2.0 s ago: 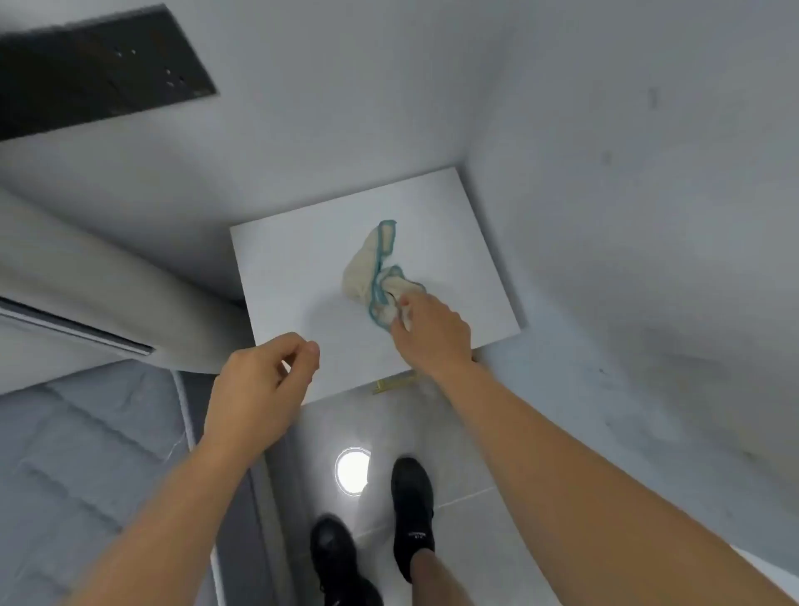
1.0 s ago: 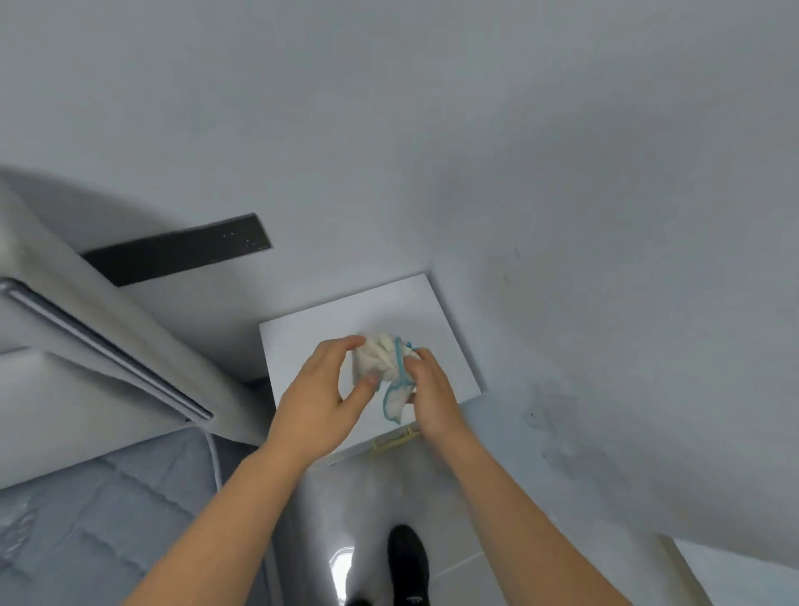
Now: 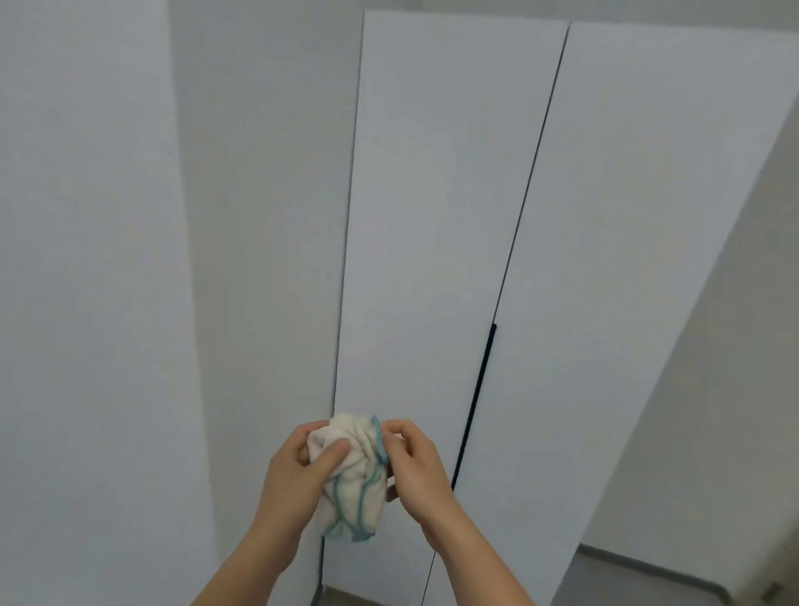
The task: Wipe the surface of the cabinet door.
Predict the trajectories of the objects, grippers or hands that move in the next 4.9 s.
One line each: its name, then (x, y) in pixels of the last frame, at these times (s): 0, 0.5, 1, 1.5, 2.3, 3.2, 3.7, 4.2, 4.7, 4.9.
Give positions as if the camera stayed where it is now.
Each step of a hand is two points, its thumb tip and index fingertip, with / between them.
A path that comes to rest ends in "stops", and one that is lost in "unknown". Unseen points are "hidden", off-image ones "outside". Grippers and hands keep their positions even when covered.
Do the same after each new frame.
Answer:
white cloth with teal trim: (353, 472) (505, 399) (523, 279) (575, 183) (576, 196) (595, 127) (642, 154) (660, 180) (680, 114) (670, 133)
left hand: (344, 448)/(340, 434) (474, 374)/(488, 376) (502, 259)/(509, 256) (585, 187)/(581, 174) (592, 211)/(584, 175) (618, 125)/(620, 92) (650, 171)/(664, 147) (661, 200)/(683, 187) (695, 121)/(708, 99) (672, 147)/(690, 132)
right hand: (383, 433)/(371, 448) (505, 372)/(503, 363) (530, 258)/(532, 251) (575, 194)/(578, 182) (700, 152)/(709, 121) (724, 154)/(728, 129) (730, 161)/(722, 153) (726, 161)/(720, 157) (732, 158)/(721, 156) (736, 157)/(724, 153)

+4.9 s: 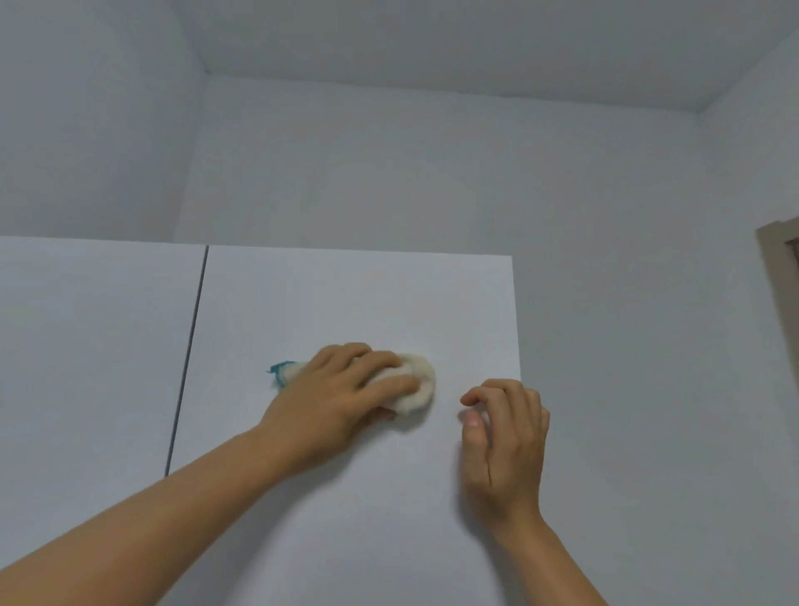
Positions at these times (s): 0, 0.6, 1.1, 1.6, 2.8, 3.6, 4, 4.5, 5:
white cloth with teal trim: (375, 381) (429, 400) (469, 307) (405, 434) (124, 392) (17, 419) outside outside outside
left hand: (389, 401)/(407, 375) (438, 416)/(467, 401) (491, 325)/(506, 303) (422, 463)/(437, 427) (110, 417)/(144, 379) (21, 445)/(51, 404) outside outside outside
right hand: (477, 410)/(464, 403) (492, 410)/(488, 388) (497, 416)/(496, 387) (514, 411)/(507, 390) (165, 379)/(177, 338) (160, 389)/(181, 338) (124, 393)/(176, 337) (78, 408)/(145, 336) (77, 402)/(137, 334)

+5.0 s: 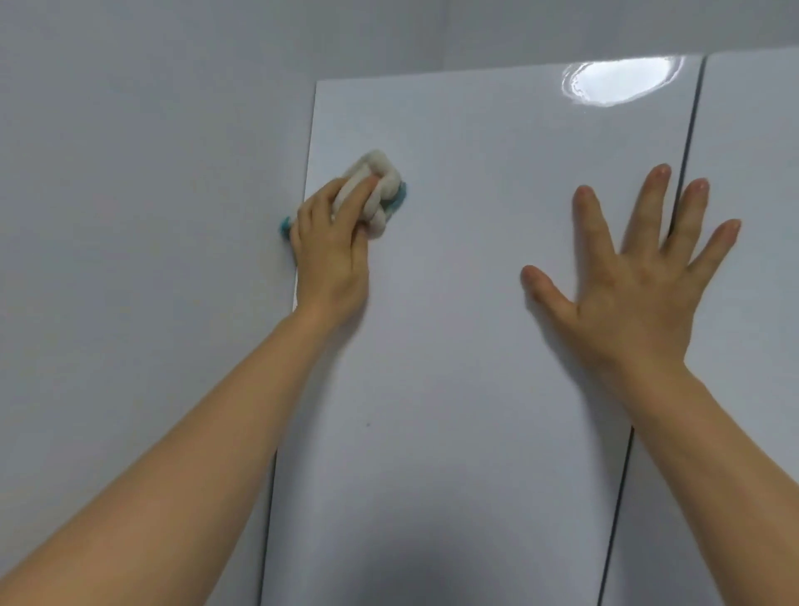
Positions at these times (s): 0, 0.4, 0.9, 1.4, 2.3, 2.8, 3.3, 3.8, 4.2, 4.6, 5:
white cloth with teal trim: (360, 200) (363, 473) (478, 454) (482, 267) outside outside outside outside (687, 564) outside (742, 590)
left hand: (357, 228)/(368, 179) (368, 488)/(383, 453) (484, 472)/(507, 445) (499, 282)/(516, 242) outside outside outside outside (679, 585)/(703, 551) outside outside/(758, 568)
right hand: (537, 263)/(597, 188) (535, 267)/(596, 191) (540, 260)/(593, 188) (623, 288)/(632, 227) outside outside outside outside outside outside outside

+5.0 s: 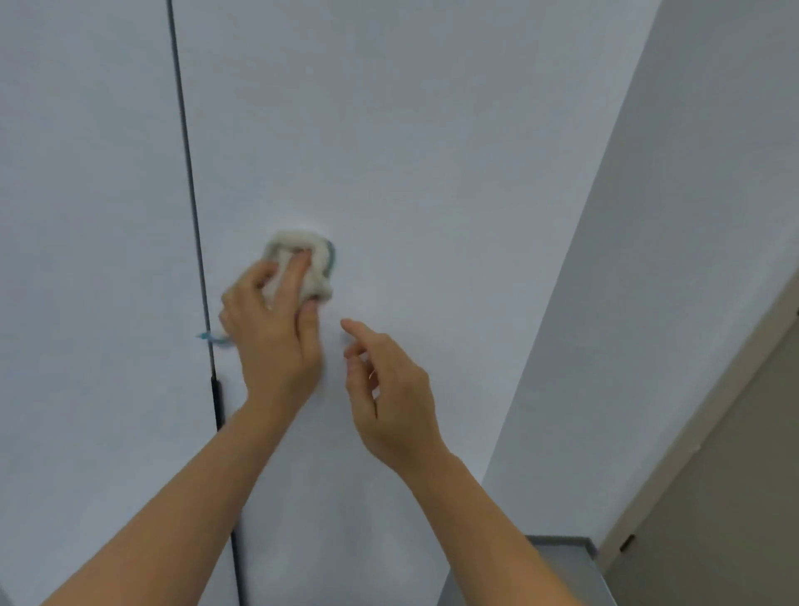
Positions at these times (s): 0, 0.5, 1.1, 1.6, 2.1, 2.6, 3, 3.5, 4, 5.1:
white cloth with teal trim: (290, 272) (353, 321) (336, 217) (423, 323) (332, 289) (302, 357) (341, 442) (350, 560) (338, 583) (339, 579)
left hand: (308, 295)/(299, 253) (345, 351)/(340, 304) (295, 271)/(329, 220) (432, 334)/(441, 312) (325, 301)/(334, 282) (290, 367)/(308, 354) (341, 449)/(349, 439) (342, 572)/(362, 560) (325, 590)/(345, 587) (330, 584)/(346, 580)
right hand: (360, 357)/(348, 329) (354, 341)/(355, 304) (528, 349)/(538, 331) (522, 354)/(495, 366) (511, 388)/(487, 388) (509, 383)/(496, 378) (460, 509)/(459, 491) (445, 544)/(468, 509) (417, 577)/(456, 545) (419, 583)/(434, 555)

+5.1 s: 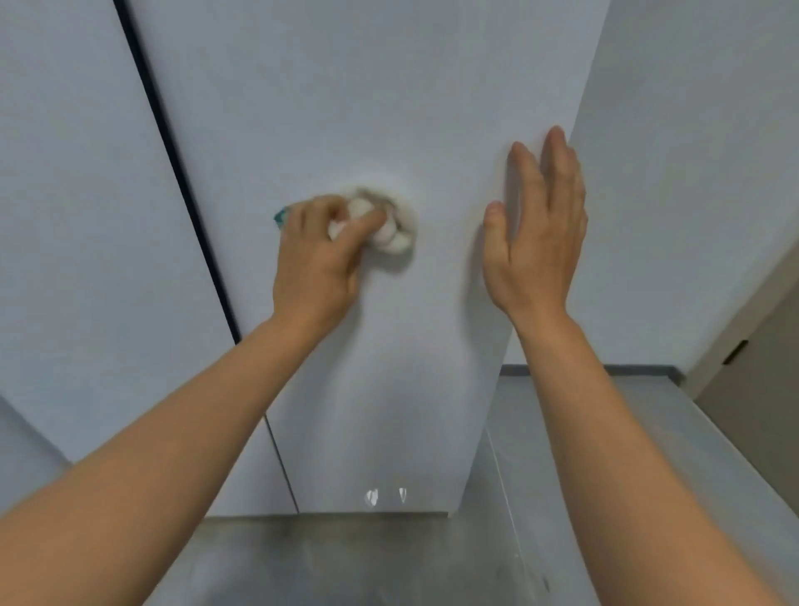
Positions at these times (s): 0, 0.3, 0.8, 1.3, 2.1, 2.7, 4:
white cloth with teal trim: (362, 222) (345, 281) (358, 372) (302, 392) (306, 302) (130, 307) (86, 126)
left hand: (348, 239)/(373, 214) (323, 276)/(350, 268) (332, 372)/(366, 369) (275, 395)/(307, 384) (305, 326)/(301, 304) (128, 326)/(109, 298) (114, 167)/(106, 105)
right hand: (500, 205)/(528, 147) (457, 328)/(463, 272) (425, 414)/(417, 383) (416, 405)/(405, 384) (371, 379)/(360, 368) (266, 294)/(253, 275) (214, 133)/(219, 33)

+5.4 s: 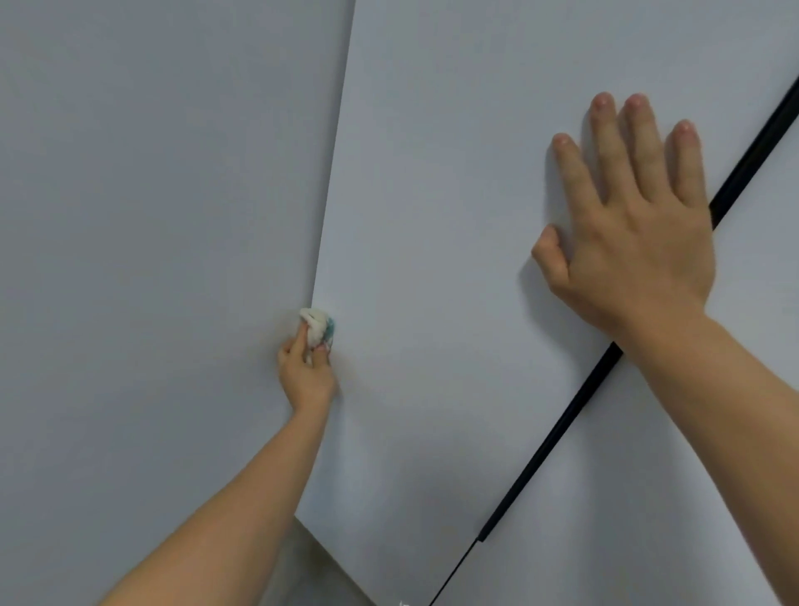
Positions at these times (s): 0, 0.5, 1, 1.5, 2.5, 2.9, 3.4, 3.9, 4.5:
white cloth with teal trim: (316, 330) (458, 420) (337, 384) (420, 427) (441, 492) (312, 471) (339, 527) (303, 483) (355, 531)
left hand: (320, 349)/(311, 326) (479, 437)/(479, 404) (341, 398)/(335, 387) (422, 438)/(413, 421) (450, 509)/(450, 490) (320, 476)/(309, 469) (343, 523)/(335, 515) (310, 476)/(301, 471) (353, 517)/(353, 523)
right hand: (558, 217)/(582, 123) (560, 214)/(581, 122) (479, 350)/(466, 292) (479, 349)/(466, 289) (474, 355)/(465, 294) (475, 354)/(473, 294) (409, 518)/(404, 503) (377, 582)/(378, 561) outside

